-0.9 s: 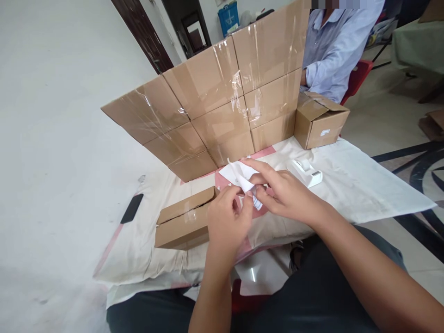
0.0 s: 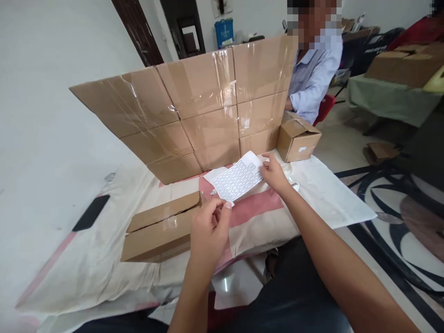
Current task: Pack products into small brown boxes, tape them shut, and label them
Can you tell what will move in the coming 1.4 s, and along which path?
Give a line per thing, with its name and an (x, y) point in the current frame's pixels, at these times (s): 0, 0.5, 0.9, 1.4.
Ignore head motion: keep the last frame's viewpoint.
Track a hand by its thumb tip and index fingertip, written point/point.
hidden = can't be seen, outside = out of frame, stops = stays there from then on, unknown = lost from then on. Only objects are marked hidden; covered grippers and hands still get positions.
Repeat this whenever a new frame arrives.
small white label sticker: (230, 203) (224, 212) (229, 201) (212, 211)
left hand: (228, 203)/(229, 215) (217, 222)/(214, 232) (161, 237)/(160, 245) (126, 242)/(123, 241)
right hand: (262, 168)/(260, 156) (228, 203)/(222, 199) (223, 203)/(221, 206) (216, 213)/(210, 212)

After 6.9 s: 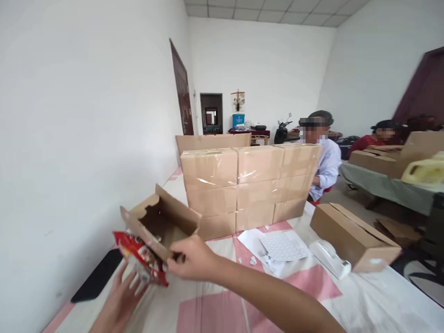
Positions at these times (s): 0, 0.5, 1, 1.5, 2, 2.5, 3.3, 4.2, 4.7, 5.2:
small brown cardboard box: (163, 225) (239, 294) (252, 328) outside (280, 298) (279, 295) (288, 305) (274, 287) (272, 290) (272, 290)
red snack packet: (141, 259) (179, 275) (234, 299) outside (326, 312) (326, 312) (326, 312) (326, 312) hidden hidden
right hand: (170, 262)/(182, 261) outside outside outside (321, 281)/(320, 302) (314, 275)/(323, 296) (318, 268)/(330, 288) (294, 272)/(292, 240) (294, 275)/(287, 259) (293, 272)/(279, 255)

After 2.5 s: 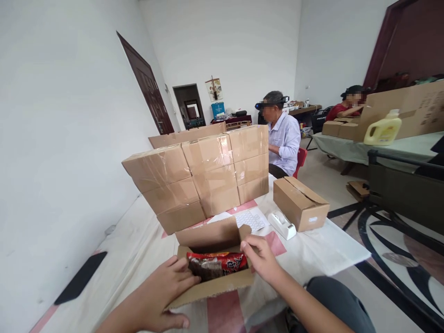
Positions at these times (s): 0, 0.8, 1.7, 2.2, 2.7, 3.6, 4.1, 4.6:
small brown cardboard box: (212, 262) (221, 268) (218, 257) stops
left hand: (195, 329)/(200, 291) (200, 309)/(212, 282) (197, 254)/(193, 239) (197, 263)/(201, 249) (212, 268)/(207, 248) stops
right hand: (242, 240)/(251, 256) (247, 234)/(257, 248) (237, 242)/(240, 216) (236, 244)/(232, 232) (233, 242)/(227, 231) (284, 227)/(285, 221) (281, 220)/(285, 223) unknown

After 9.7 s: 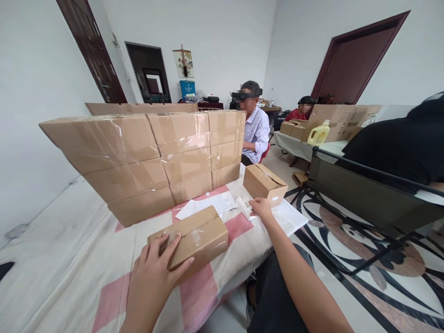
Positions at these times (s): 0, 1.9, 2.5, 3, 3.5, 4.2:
right hand: (248, 200)/(250, 205) (260, 209)/(265, 212) (252, 201)/(251, 205) (253, 203)/(258, 207) (255, 211)/(263, 211) (256, 213)/(265, 219)

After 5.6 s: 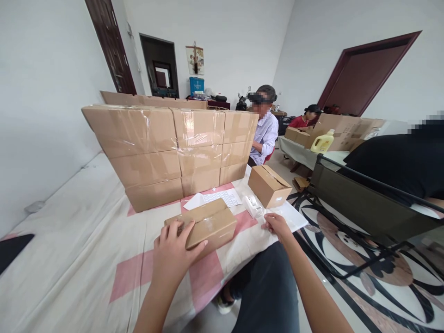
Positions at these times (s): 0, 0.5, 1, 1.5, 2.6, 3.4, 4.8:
small brown cardboard box: (203, 228) (202, 226) (200, 224) (203, 224) (186, 234) (189, 235) (190, 233)
strip of clear tape: (264, 218) (262, 218) (262, 217) (265, 221) (218, 206) (218, 212) (225, 215)
left hand: (198, 238)/(191, 224) (201, 239)/(191, 225) (200, 241)/(193, 223) (203, 239)/(193, 225) (198, 234)/(200, 226) stops
right hand: (262, 216)/(266, 217) (261, 218)/(263, 219) (260, 218)/(263, 222) (263, 217)/(264, 221) (211, 208)/(217, 191) (210, 209)/(219, 207) (226, 225)/(233, 217)

